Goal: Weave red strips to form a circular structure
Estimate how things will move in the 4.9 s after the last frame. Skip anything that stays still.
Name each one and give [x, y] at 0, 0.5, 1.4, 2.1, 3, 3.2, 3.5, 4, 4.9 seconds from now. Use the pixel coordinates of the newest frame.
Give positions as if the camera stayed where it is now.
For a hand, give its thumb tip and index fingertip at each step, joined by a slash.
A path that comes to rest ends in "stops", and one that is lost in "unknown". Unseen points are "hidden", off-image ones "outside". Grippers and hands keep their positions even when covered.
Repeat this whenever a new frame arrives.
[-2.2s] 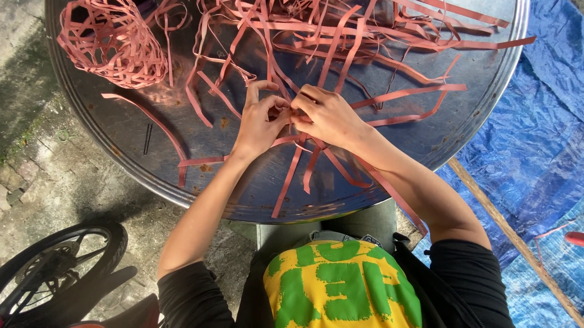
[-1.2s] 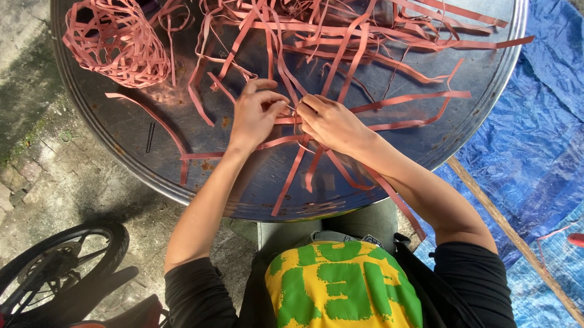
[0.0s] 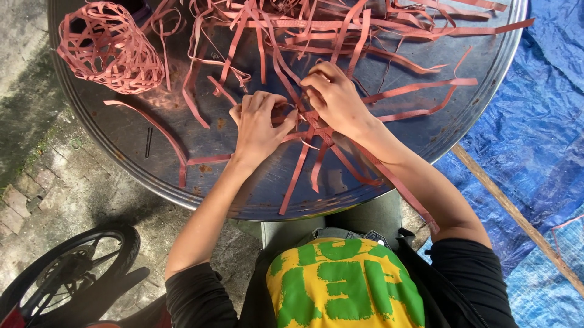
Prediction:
left hand: [292, 119]/[285, 104] [297, 118]/[292, 104] [299, 115]/[298, 113] [294, 113]/[293, 110] [294, 121]/[293, 112] [294, 120]/[295, 114] [294, 117]/[298, 113] [293, 117]/[294, 114] [294, 114]/[295, 109]
right hand: [310, 89]/[305, 86] [306, 96]/[304, 96] [303, 97]/[303, 100] [300, 99]/[300, 100] [310, 97]/[306, 100] stops

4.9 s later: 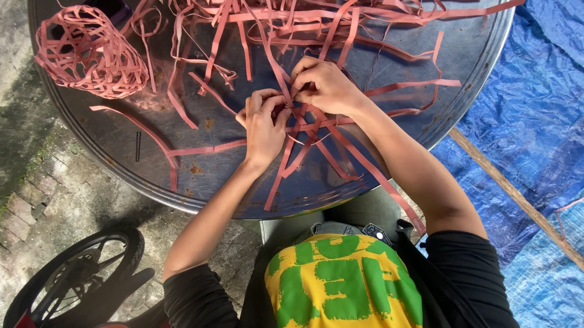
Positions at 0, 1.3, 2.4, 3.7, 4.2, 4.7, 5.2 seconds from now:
woven red strip star base: [309, 118] [311, 119] [311, 120] [311, 122] [311, 127] [291, 96] [273, 85]
left hand: [286, 109]/[287, 104] [289, 118]/[289, 107] [289, 119]/[283, 118] [290, 104]/[278, 104] [293, 120]/[288, 115] [257, 96]/[272, 86] [240, 87]/[248, 77]
right hand: [300, 93]/[295, 96] [298, 92]/[298, 97] [303, 108]/[305, 107] [348, 104]/[353, 109] [333, 120]/[336, 116] [316, 71]/[311, 63] outside

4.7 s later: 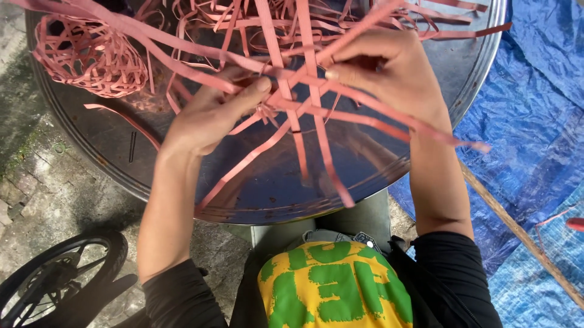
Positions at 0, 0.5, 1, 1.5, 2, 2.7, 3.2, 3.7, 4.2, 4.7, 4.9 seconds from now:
woven red strip star base: [300, 92] [280, 84] [262, 58] [282, 67] [292, 77] [295, 79] [306, 92] [317, 89] [313, 82] [254, 26] [258, 28]
left hand: [268, 90]/[282, 82] [249, 83]/[255, 75] [227, 71]/[239, 62] [243, 68]/[259, 64] [274, 91]/[276, 69] [272, 89]/[278, 81] [279, 94]/[290, 82] [272, 101]/[284, 101] [260, 92]/[269, 84] [202, 67]/[205, 58] [205, 69]/[205, 57]
right hand: [326, 69]/[321, 62] outside [347, 44]/[336, 43] [315, 66]/[314, 54] [291, 53]/[289, 41] [304, 31]/[310, 12] [286, 54]/[290, 18] [309, 43]/[312, 23] [310, 44]/outside [347, 24]/[340, 23] [331, 59]/[323, 55]

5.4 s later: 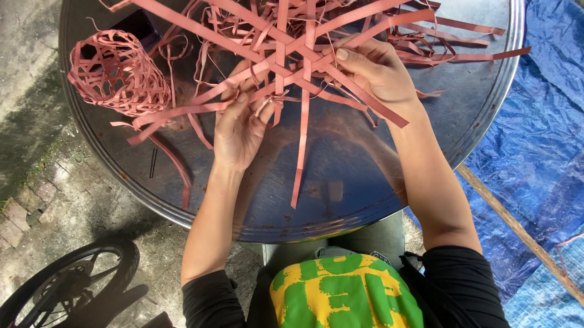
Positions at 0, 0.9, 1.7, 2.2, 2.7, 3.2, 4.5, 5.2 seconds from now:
woven red strip star base: [293, 61] [323, 48] [314, 87] [296, 106] [299, 108] [308, 118] [307, 120] [306, 122]
left hand: [248, 96]/[250, 82] [254, 97]/[274, 77] [258, 116]/[268, 77] [280, 122]/[284, 88] [278, 83]/[257, 55] [287, 92]/[279, 74] [283, 89]/[275, 85] [279, 89]/[276, 87]
right hand: [339, 55]/[325, 51] [356, 40]/[348, 4] [339, 67]/[331, 67] [311, 88]/[308, 96] [317, 94]/[299, 78] [313, 87]/[298, 69] [311, 96]/[305, 97] [303, 99]/[302, 102]

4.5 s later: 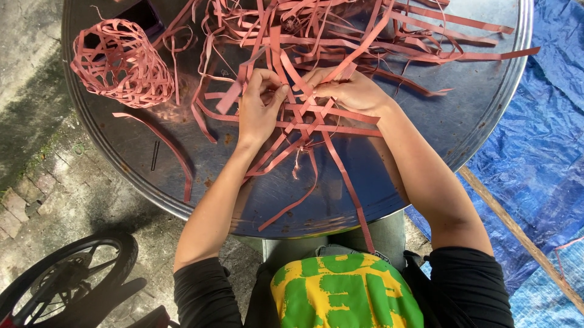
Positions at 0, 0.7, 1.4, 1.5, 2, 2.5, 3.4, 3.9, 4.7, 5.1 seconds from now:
woven red strip star base: [308, 118] [307, 119] [309, 124] [308, 126] [309, 126] [308, 129] [306, 131] [305, 126] [306, 128] [295, 118]
left hand: [285, 86]/[278, 81] [281, 86]/[278, 83] [276, 86]/[273, 74] [275, 89]/[265, 74] [278, 88]/[285, 82] [281, 81]/[283, 85] [285, 87]/[286, 85] [297, 96]/[287, 88] [287, 92]/[284, 94] [271, 84]/[263, 88]
right hand: [313, 94]/[308, 94] [305, 97]/[304, 99] [306, 95]/[290, 68] [302, 95]/[288, 79] [310, 97]/[292, 83] [311, 97]/[296, 88] [297, 88]/[293, 82] [294, 84]/[294, 82] [303, 84]/[294, 83] [347, 65]/[325, 64]

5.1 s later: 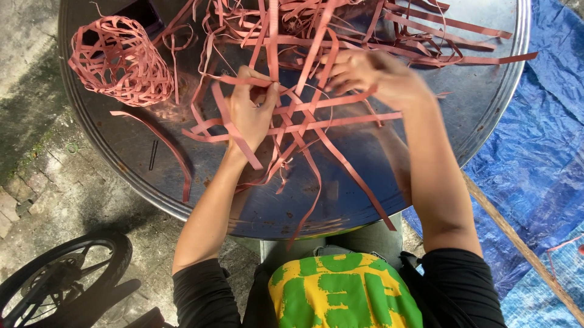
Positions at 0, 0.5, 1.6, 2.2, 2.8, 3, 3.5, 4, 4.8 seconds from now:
woven red strip star base: [297, 118] [299, 119] [295, 119] [297, 124] [315, 135] [309, 134] [312, 150] [320, 156] [320, 157]
pile of loose red strips: [339, 23] [339, 23] [340, 28] [344, 28] [344, 17] [342, 15] [346, 9] stops
left hand: [274, 83]/[266, 87] [276, 85]/[280, 82] [273, 87]/[275, 84] [277, 91]/[277, 87] [304, 112]/[315, 104] [298, 107]/[307, 101] [304, 129]/[316, 118] [309, 139]/[327, 130] [310, 141]/[325, 130]
right hand: [351, 65]/[328, 63] [404, 32]/[392, 25] [457, 22]/[452, 35] [436, 32]/[424, 32] [359, 45]/[346, 41] [344, 50]/[328, 35] [327, 37]/[332, 27] outside [284, 18]/outside

